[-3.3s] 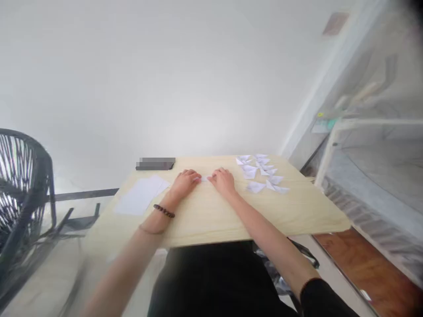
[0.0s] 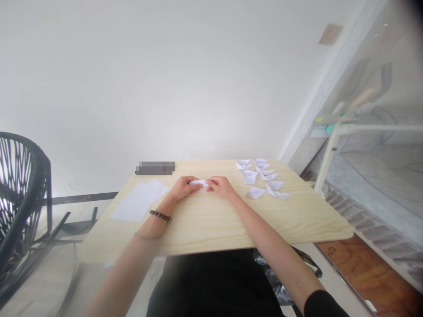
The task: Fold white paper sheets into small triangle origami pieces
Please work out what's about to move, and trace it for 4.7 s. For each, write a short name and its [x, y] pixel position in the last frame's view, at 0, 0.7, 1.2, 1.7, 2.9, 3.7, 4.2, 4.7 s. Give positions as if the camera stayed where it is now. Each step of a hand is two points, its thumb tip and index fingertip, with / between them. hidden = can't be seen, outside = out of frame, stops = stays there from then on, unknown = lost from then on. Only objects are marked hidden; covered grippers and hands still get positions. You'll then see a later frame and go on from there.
left hand: [202, 186]/[202, 185] [203, 185]/[202, 188] [202, 182]/[203, 184] [197, 176]/[200, 182] [201, 186]/[202, 186] [200, 182]/[200, 180] stops

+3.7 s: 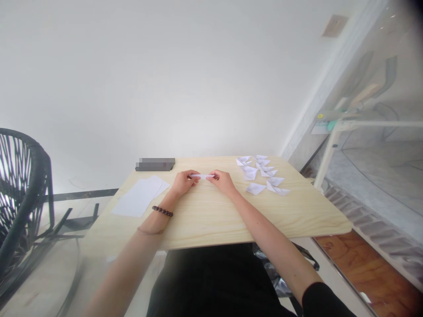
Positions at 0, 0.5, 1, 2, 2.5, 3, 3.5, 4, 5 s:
left hand: [200, 178]/[200, 176] [197, 177]/[198, 176] [198, 177]/[197, 176] [198, 178]/[198, 177] [199, 177]/[198, 177] [194, 174]/[192, 176] [195, 173]/[191, 175] [200, 178]/[200, 177] [197, 177]/[198, 175]

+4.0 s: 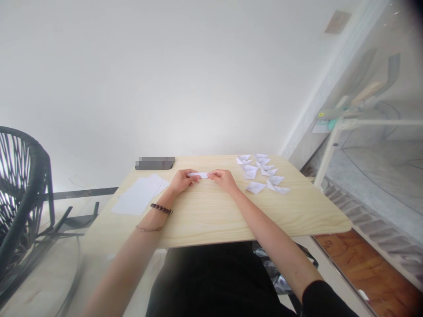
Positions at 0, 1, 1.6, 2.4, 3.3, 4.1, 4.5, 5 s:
right hand: [209, 175]/[208, 178] [211, 175]/[208, 171] [211, 175]/[209, 176] [208, 180]/[206, 179] [207, 182]/[206, 180] [206, 183]/[207, 179] [208, 180]/[209, 181] [210, 178]/[210, 177]

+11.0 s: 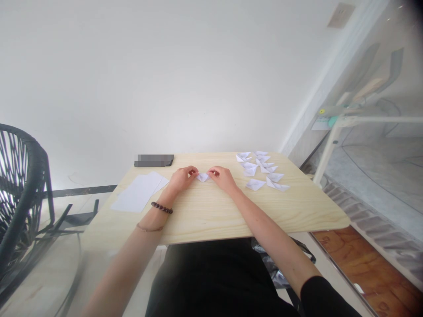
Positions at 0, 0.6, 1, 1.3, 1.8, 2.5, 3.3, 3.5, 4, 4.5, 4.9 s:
left hand: [198, 174]/[199, 173] [203, 182]/[203, 176] [203, 182]/[203, 176] [203, 181]/[202, 178] [203, 180]/[202, 180] [202, 179]/[198, 175] [193, 175]/[196, 174] stops
right hand: [210, 173]/[208, 174] [207, 179]/[204, 177] [206, 181]/[204, 178] [205, 181]/[205, 179] [206, 181]/[204, 178] [206, 179]/[207, 176] [213, 175]/[210, 175] stops

